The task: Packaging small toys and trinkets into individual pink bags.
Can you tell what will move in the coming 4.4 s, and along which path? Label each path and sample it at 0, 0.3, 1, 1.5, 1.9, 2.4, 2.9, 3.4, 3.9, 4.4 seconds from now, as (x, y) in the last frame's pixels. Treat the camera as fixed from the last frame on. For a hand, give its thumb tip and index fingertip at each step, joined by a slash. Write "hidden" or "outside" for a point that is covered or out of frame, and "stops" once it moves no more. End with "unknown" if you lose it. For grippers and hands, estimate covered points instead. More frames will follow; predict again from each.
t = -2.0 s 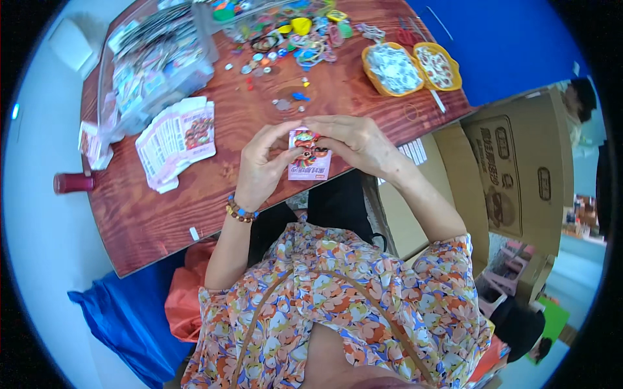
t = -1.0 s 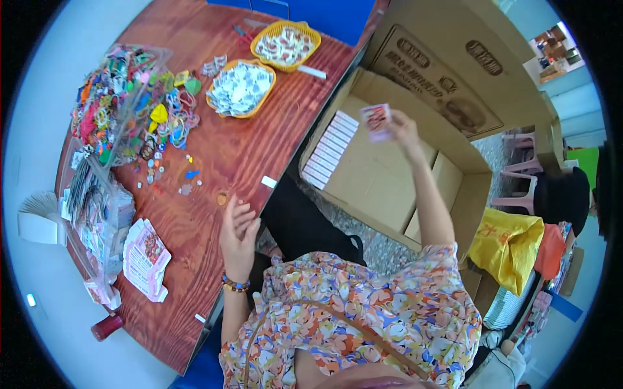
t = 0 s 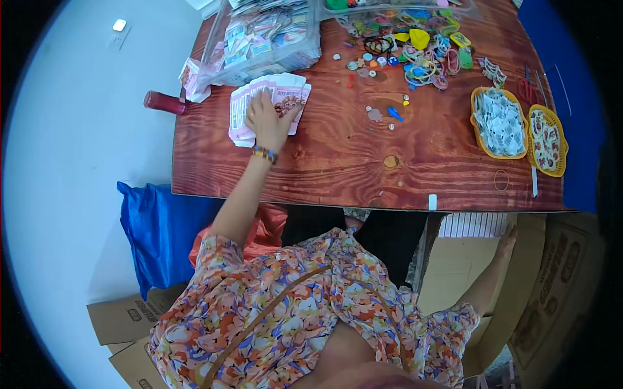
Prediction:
pink printed carton: (289, 106) (295, 106) (321, 137) (335, 128) (345, 143) (333, 153) (334, 163) (335, 162) (342, 165) (342, 161)
left hand: (296, 110)/(272, 90) (295, 103)/(267, 83) (332, 148)/(309, 107) (346, 151)/(326, 109) (350, 146)/(346, 124) (338, 152)/(335, 118) (342, 161)/(338, 124) (343, 160)/(334, 123) (345, 162)/(348, 125) (340, 151)/(341, 119)
right hand: (507, 223)/(511, 222) (535, 239)/(541, 236) (344, 119)/(342, 117) (367, 111)/(367, 105) (369, 133)/(374, 115) (361, 132)/(357, 125) (358, 125)/(355, 118) (361, 139)/(352, 127) (371, 153)/(362, 128) (364, 138)/(359, 122)

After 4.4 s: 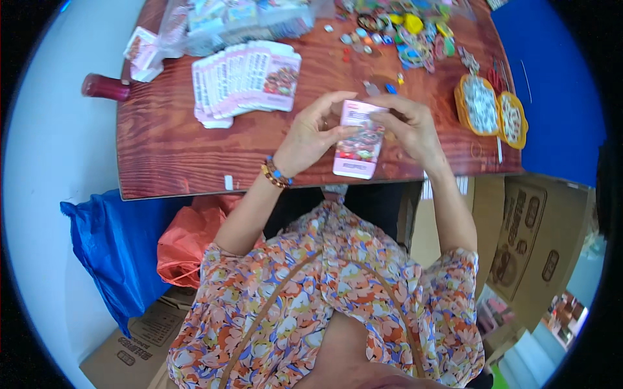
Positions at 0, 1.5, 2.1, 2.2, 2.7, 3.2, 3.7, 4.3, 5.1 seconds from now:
pink printed carton: (359, 139) (274, 85) (328, 87) (323, 87) (321, 106) (336, 103) (332, 103) (357, 93) (369, 103)
blue and yellow picture card: hidden (282, 4) (329, 82) (325, 82) (323, 101) (329, 99) (335, 97) hidden hidden
left hand: (351, 128)/(347, 95) (292, 103)/(254, 79) (335, 109)/(305, 65) (337, 109)/(303, 67) (336, 128)/(305, 89) (347, 124)/(326, 81) (344, 127)/(318, 85) (361, 117)/(341, 75) (370, 126)/(354, 82)
right hand: (375, 115)/(368, 99) outside (379, 76)/(373, 62) (395, 74)/(391, 61) (375, 44)/(374, 36) (350, 97)/(343, 82) (408, 45)/(411, 38) (416, 57)/(406, 57) (393, 94)/(390, 84)

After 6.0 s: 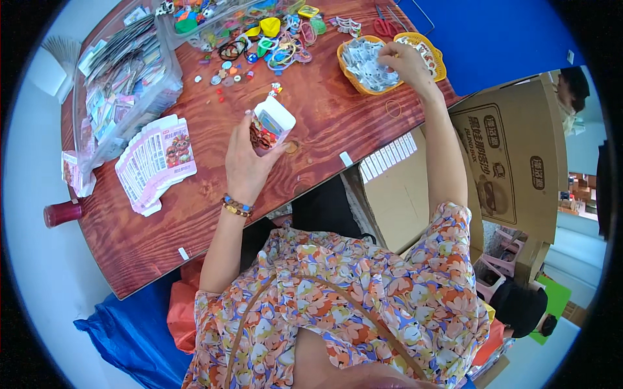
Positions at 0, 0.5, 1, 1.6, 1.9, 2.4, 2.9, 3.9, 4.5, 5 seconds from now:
pink printed carton: (270, 126) (277, 125) (280, 126) (292, 124) (305, 113) (287, 119) (265, 111) (264, 136) (270, 161) (273, 165)
blue and yellow picture card: (272, 123) (279, 121) (282, 122) (294, 120) (288, 117) (277, 111) (266, 106) hidden hidden hidden
small white sachet: hidden hidden (380, 75) (383, 62) (332, 93) hidden hidden hidden hidden hidden
left hand: (286, 146)/(250, 114) (293, 147)/(258, 110) (295, 149)/(261, 109) (303, 147)/(273, 108) (312, 137)/(284, 98) (303, 137)/(268, 101) (287, 127)/(243, 100) (254, 142)/(235, 118) (261, 162)/(254, 137) (264, 166)/(245, 134)
right hand: (380, 59)/(381, 57) (383, 64)/(384, 65) (377, 75)/(378, 70) (377, 57)/(379, 58) (325, 87)/(326, 86) (291, 106)/(288, 100) (296, 100)/(289, 86) (282, 123)/(272, 110) (277, 128)/(268, 123) (284, 140)/(270, 130)

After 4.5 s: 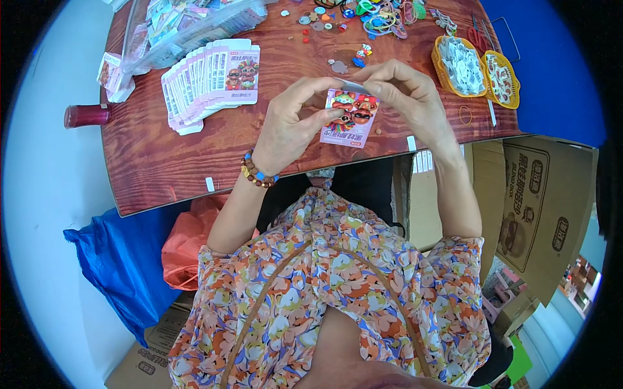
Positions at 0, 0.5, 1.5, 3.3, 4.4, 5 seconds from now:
pink printed carton: (241, 75) (241, 75) (241, 75) (240, 76) (307, 96) (319, 89)
left hand: (338, 114)/(340, 86) (340, 119)/(332, 79) (345, 122)/(347, 91) (232, 85)/(198, 72) (317, 129)/(277, 76) (326, 109)/(296, 80)
right hand: (371, 86)/(361, 78) (370, 101)/(358, 86) (375, 118)/(368, 93) (477, 158)/(484, 154) (317, 86)/(315, 85) (338, 96)/(340, 76)

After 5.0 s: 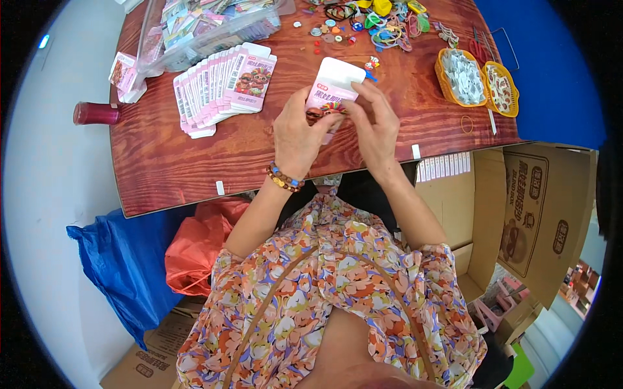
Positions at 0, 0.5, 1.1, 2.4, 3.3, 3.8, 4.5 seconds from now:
pink printed carton: (331, 98) (336, 119) (341, 135) (352, 142) (362, 142) (351, 141) (195, 112)
left hand: (338, 118)/(310, 89) (333, 122)/(317, 83) (338, 133)/(330, 101) (352, 139)/(347, 102) (351, 140)/(351, 100) (342, 134)/(347, 109) (235, 112)/(186, 96)
right hand: (349, 105)/(352, 86) (356, 100)/(351, 92) (360, 89)/(352, 81) (374, 119)/(359, 107) (380, 130)/(370, 98) (370, 124)/(359, 105) (221, 23)/(230, 24)

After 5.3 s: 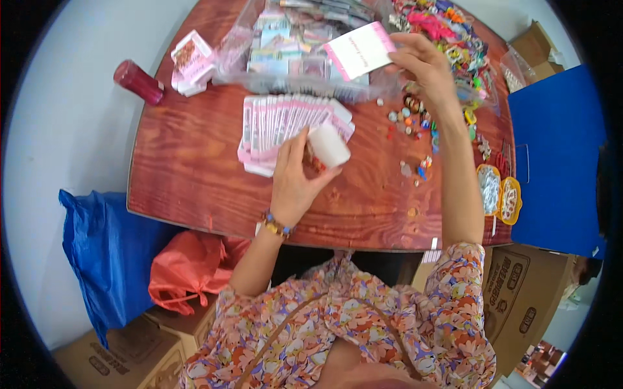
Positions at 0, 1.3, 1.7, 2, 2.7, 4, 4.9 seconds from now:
pink printed carton: (324, 151) (374, 181) (381, 180) (380, 175) (391, 167) (405, 180) (415, 195)
pink and white card: (360, 51) (377, 178) (384, 178) (383, 173) hidden hidden (418, 194)
green plastic toy: (440, 124) (440, 124) (436, 121) (452, 116) hidden hidden hidden
left hand: (335, 171)/(304, 128) (375, 202)/(367, 161) (380, 202)/(374, 161) (379, 197)/(372, 156) (387, 187)/(386, 148) (401, 201)/(402, 161) (409, 214)/(415, 175)
right hand: (394, 51)/(388, 41) (435, 126)/(437, 117) (429, 125)/(435, 114) (448, 119)/(447, 113) (406, 181)/(398, 172) (418, 180)/(419, 178) (486, 182)/(488, 183)

